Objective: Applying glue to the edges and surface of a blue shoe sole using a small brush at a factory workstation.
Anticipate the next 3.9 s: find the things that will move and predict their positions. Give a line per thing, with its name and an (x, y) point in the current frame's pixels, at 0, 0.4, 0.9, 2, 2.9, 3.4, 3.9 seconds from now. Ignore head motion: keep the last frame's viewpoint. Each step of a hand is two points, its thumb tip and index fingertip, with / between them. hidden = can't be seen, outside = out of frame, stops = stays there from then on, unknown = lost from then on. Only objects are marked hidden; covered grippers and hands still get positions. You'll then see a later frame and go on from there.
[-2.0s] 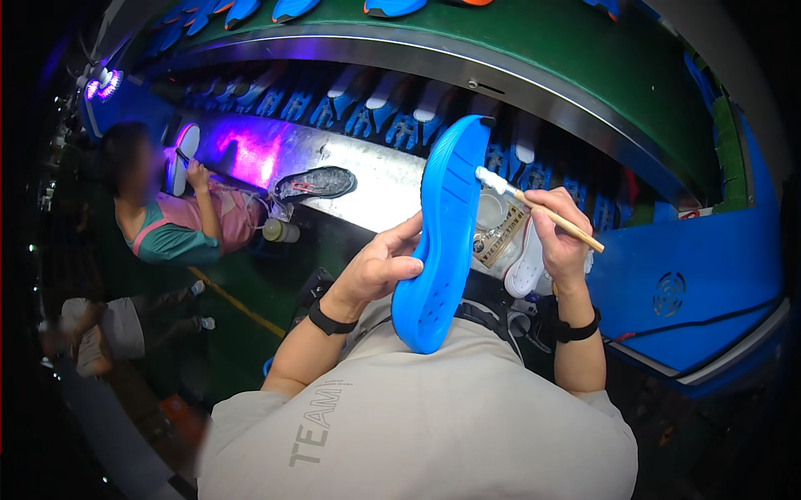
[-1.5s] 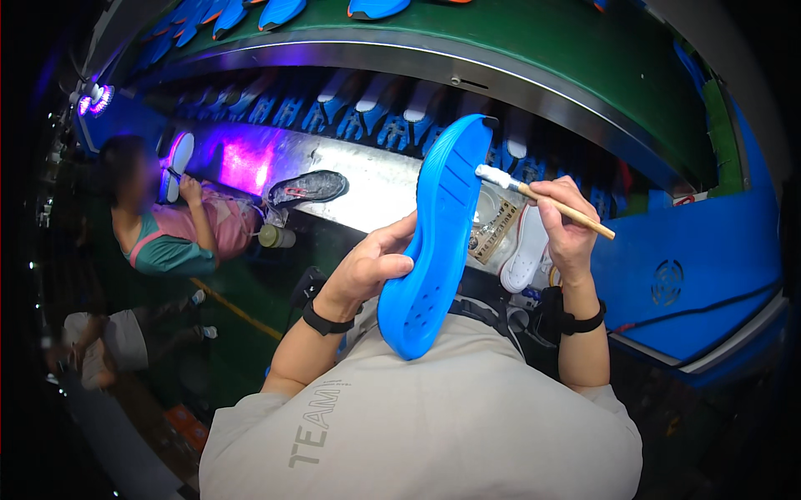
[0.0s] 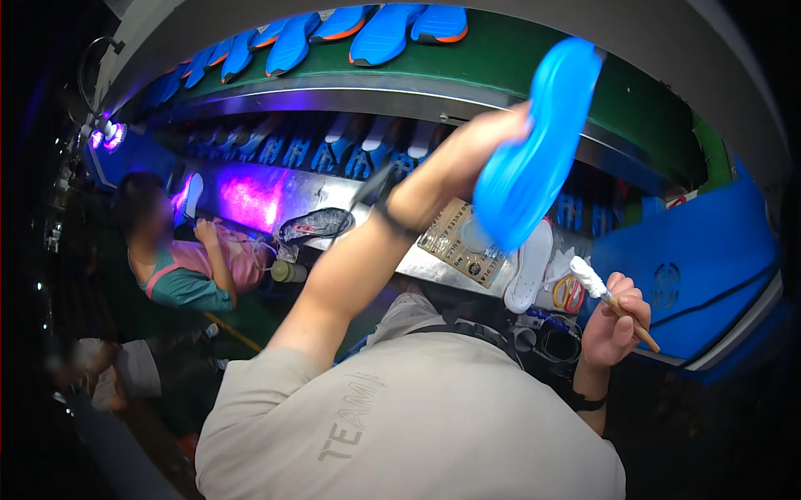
wooden-handled glue brush: (615, 304) (602, 312) (511, 236) (512, 235) (518, 239) (507, 234) (499, 260)
blue shoe sole: (541, 144) (590, 62) stops
blue shoe sole: (439, 24) (450, 28) (445, 111) (414, 256) (409, 231) stops
left hand: (529, 120)/(548, 115) (447, 37)/(452, 29) (433, 110)/(413, 110) (410, 275)/(417, 241) (386, 274)/(418, 241) (404, 283)/(411, 230) (394, 272)/(422, 244)
right hand: (622, 326)/(616, 300) (610, 326)/(606, 308) (506, 237)/(506, 234) (504, 238)/(503, 233) (513, 239)/(509, 233) (503, 237)/(499, 221) (492, 263)/(488, 252)

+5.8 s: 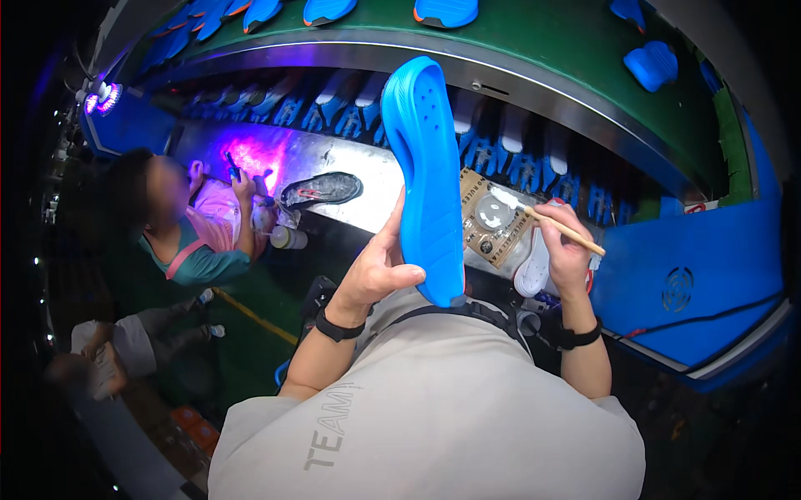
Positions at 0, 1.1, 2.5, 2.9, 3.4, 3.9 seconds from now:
wooden-handled glue brush: (547, 221) (538, 274) (544, 232) (519, 211) (528, 222) (538, 210)
blue shoe sole: (428, 182) hidden hidden outside stops
blue shoe sole: (446, 11) (446, 11) (442, 5) (368, 177) (428, 228) (437, 236)
right hand: (536, 221)/(534, 210) (530, 277)/(523, 264) (543, 233)/(542, 226) (509, 212)/(510, 212) (524, 223)/(523, 218) (530, 215)/(528, 198)

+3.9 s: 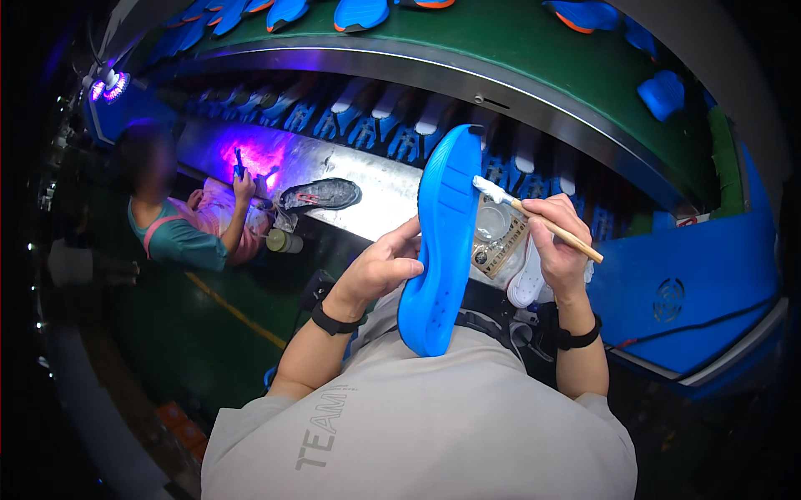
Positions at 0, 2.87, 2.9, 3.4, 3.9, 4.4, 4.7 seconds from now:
wooden-handled glue brush: (537, 219) (597, 114) (602, 107) (524, 229) (528, 228) (539, 198) (541, 202)
blue shoe sole: (442, 240) (589, 51) stops
blue shoe sole: (432, 2) (463, 35) (462, 35) (448, 80) (412, 163) (445, 181) (458, 180)
left hand: (420, 268)/(441, 213) (430, 57)/(412, 56) (431, 59)/(417, 61) (400, 97)/(458, 99) (407, 236)/(419, 180) (445, 273)/(437, 192) (452, 276)/(448, 194)
right hand: (529, 223)/(528, 207) (603, 122)/(593, 109) (607, 111)/(596, 99) (517, 230)/(516, 226) (518, 230)/(516, 225) (530, 202)/(527, 184) (532, 204)/(530, 188)

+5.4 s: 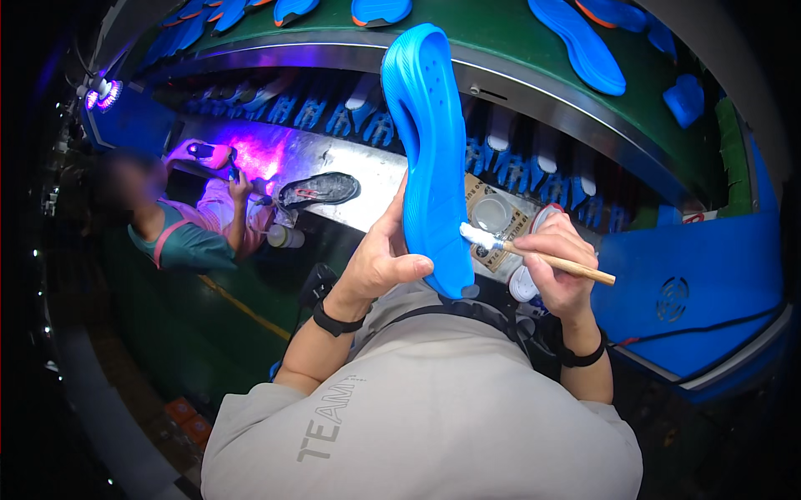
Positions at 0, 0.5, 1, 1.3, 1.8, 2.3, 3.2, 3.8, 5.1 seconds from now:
wooden-handled glue brush: (537, 254) (538, 246) (545, 264) (593, 259) (586, 261) (565, 228) (531, 221) (530, 216) (538, 268)
blue shoe sole: (432, 162) (428, 155) (436, 153) (466, 164) hidden hidden hidden hidden hidden
blue shoe sole: (380, 10) (380, 10) (380, 10) (380, 10) outside outside (429, 233) (434, 236) (432, 218)
left hand: (431, 265)/(428, 172) (432, 270)/(421, 167) (437, 257)/(434, 167) (432, 220)/(469, 180) outside (325, 26)/(311, 16) (409, 248)/(432, 209) (416, 258)/(441, 210) (418, 234)/(439, 190)
right hand: (527, 258)/(522, 246) (529, 251)/(522, 238) (534, 266)/(528, 253) (596, 268)/(590, 251) (590, 265)/(583, 253) (544, 224)/(544, 218) (523, 221)/(522, 216) (522, 219)/(517, 206) (531, 274)/(522, 265)

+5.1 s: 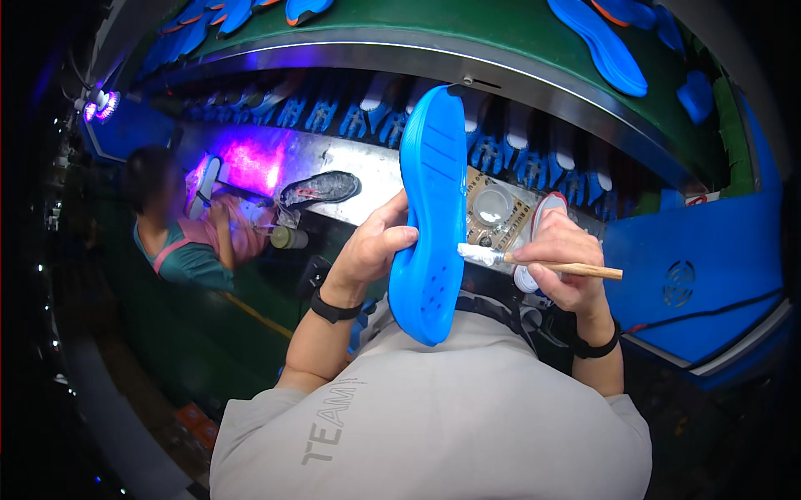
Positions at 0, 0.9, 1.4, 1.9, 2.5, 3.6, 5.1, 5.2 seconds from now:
wooden-handled glue brush: (539, 261) (596, 275) (574, 266) (514, 205) (520, 216) (515, 214) (553, 236) (565, 233)
blue shoe sole: (431, 215) (496, 18) (548, 12) stops
blue shoe sole: outside outside outside (394, 27) (373, 76) (412, 178) (388, 149) (402, 168)
left hand: (416, 232)/(436, 186) outside outside (380, 48)/(378, 63) (351, 114)/(405, 91) (400, 254)/(424, 192) (370, 222)/(418, 180) (367, 209)/(431, 195)
right hand: (532, 268)/(523, 258) (602, 285)/(591, 269) (572, 268)/(566, 257) (503, 206)/(504, 206) (513, 216)/(513, 211) (502, 217)/(498, 200) (551, 246)/(541, 230) (568, 240)/(559, 226)

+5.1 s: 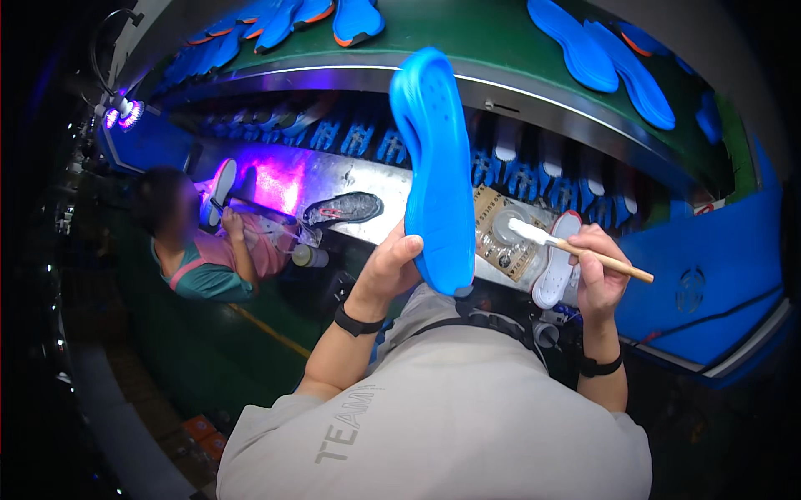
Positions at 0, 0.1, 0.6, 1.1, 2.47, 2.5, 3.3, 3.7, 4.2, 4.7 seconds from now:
wooden-handled glue brush: (581, 251) (589, 249) (589, 265) (555, 250) (540, 219) (539, 218) (544, 203) (536, 242) (539, 257) (600, 247)
blue shoe sole: (437, 172) (447, 192) hidden hidden hidden hidden hidden hidden hidden hidden
blue shoe sole: (358, 20) (358, 20) (358, 20) (355, 31) (427, 241) (430, 242) (434, 250) (435, 231) (440, 216) (448, 180)
left hand: (420, 240)/(456, 203) (415, 228)/(467, 216) (427, 9)/(404, 1) (346, 36)/(346, 45) (414, 260)/(433, 222) (416, 262)/(436, 223) (414, 270)/(444, 229) (422, 254)/(443, 208) (431, 242)/(446, 193) (426, 172)/(455, 158)
right hand: (579, 261)/(570, 246) (592, 255)/(583, 243) (592, 268)/(587, 256) (554, 251)/(550, 243) (534, 221)/(528, 206) (531, 220)/(526, 205) (535, 206)/(531, 192) (529, 246)/(520, 235) (530, 263)/(521, 251) (595, 263)/(587, 244)

